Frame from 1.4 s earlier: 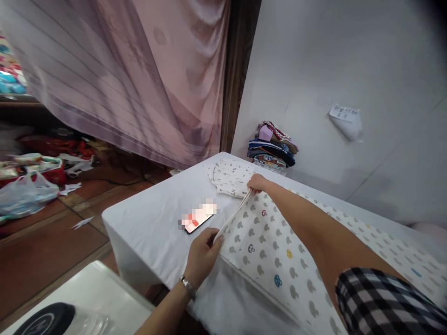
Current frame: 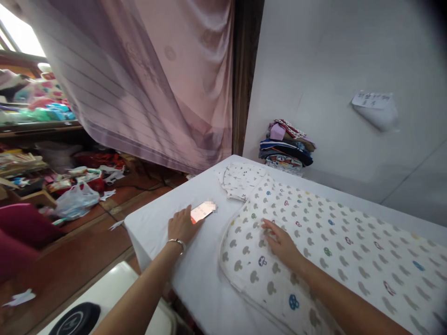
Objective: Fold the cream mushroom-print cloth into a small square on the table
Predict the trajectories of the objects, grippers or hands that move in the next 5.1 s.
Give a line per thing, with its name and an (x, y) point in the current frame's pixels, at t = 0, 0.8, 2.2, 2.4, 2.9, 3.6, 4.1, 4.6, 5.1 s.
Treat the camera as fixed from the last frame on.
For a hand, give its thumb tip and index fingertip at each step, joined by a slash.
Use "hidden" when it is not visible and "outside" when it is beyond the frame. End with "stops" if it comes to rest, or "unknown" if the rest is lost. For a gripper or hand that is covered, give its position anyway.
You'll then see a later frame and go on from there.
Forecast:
cream mushroom-print cloth: (325, 244) (325, 244) (364, 277) (361, 268) (342, 238) (338, 226) (335, 221) (331, 222) (331, 219)
smartphone with lit screen: (200, 213) (188, 210) stops
left hand: (201, 218)/(190, 206) (233, 211)/(233, 219) (231, 211)/(231, 215) (238, 214)/(234, 222) (242, 215)/(239, 223) (241, 214)/(241, 222) (239, 212)/(239, 221) (244, 217)/(239, 214) (239, 212)/(239, 219)
right hand: (268, 235)/(263, 220) (275, 329)/(262, 293) (252, 294)/(251, 299) (256, 266)/(252, 273) (253, 193)/(246, 190) (259, 190)/(254, 187) (257, 183)/(255, 182) (254, 185)/(253, 186) (253, 195)/(248, 196)

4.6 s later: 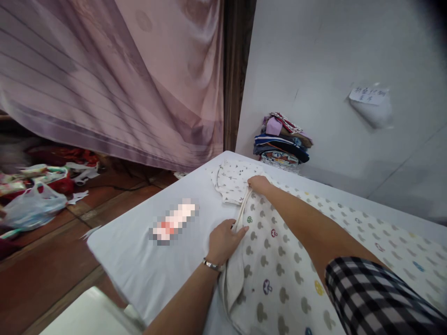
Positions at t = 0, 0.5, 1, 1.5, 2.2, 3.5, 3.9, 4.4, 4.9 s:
cream mushroom-print cloth: (346, 233) (348, 230) (349, 231) (350, 228) (345, 223) (338, 223) (341, 231) (348, 237) (345, 240)
left hand: (244, 227)/(236, 222) (237, 221)/(238, 228) (240, 228)/(234, 229) (239, 226)/(238, 226) (241, 229)/(241, 230) (231, 223)/(229, 228) stops
right hand: (252, 186)/(250, 187) (252, 198)/(245, 199) (242, 196)/(240, 195) (263, 169)/(266, 176) (266, 176)/(262, 175) (259, 174)/(255, 169) (256, 188)/(251, 182) (253, 194)/(249, 195) (250, 192)/(245, 192)

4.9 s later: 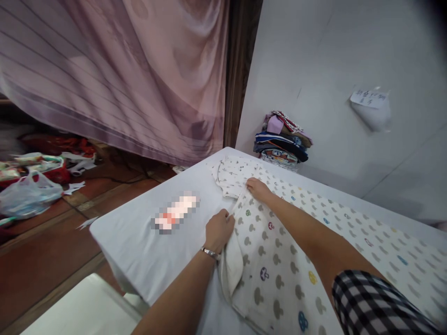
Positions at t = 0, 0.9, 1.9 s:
cream mushroom-print cloth: (339, 234) (359, 280) (363, 289)
left hand: (231, 217)/(229, 221) (230, 221)/(227, 227) (213, 253)/(218, 247)
right hand: (250, 188)/(245, 187) (238, 265)/(242, 239) (223, 269)/(215, 253)

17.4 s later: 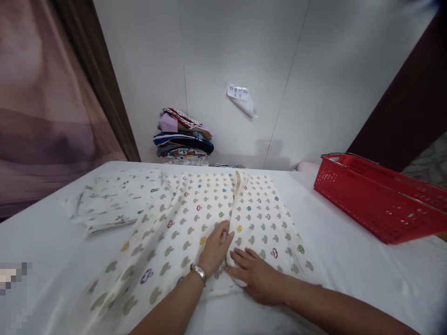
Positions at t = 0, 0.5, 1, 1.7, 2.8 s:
cream mushroom-print cloth: (210, 228) (211, 226) (224, 222) (234, 218) hidden
left hand: (231, 232)/(229, 222) (225, 228)/(225, 222) (230, 232)/(228, 225) (233, 240)/(232, 235) (223, 266)/(226, 248)
right hand: (245, 290)/(226, 268) (247, 247)/(239, 234) unknown

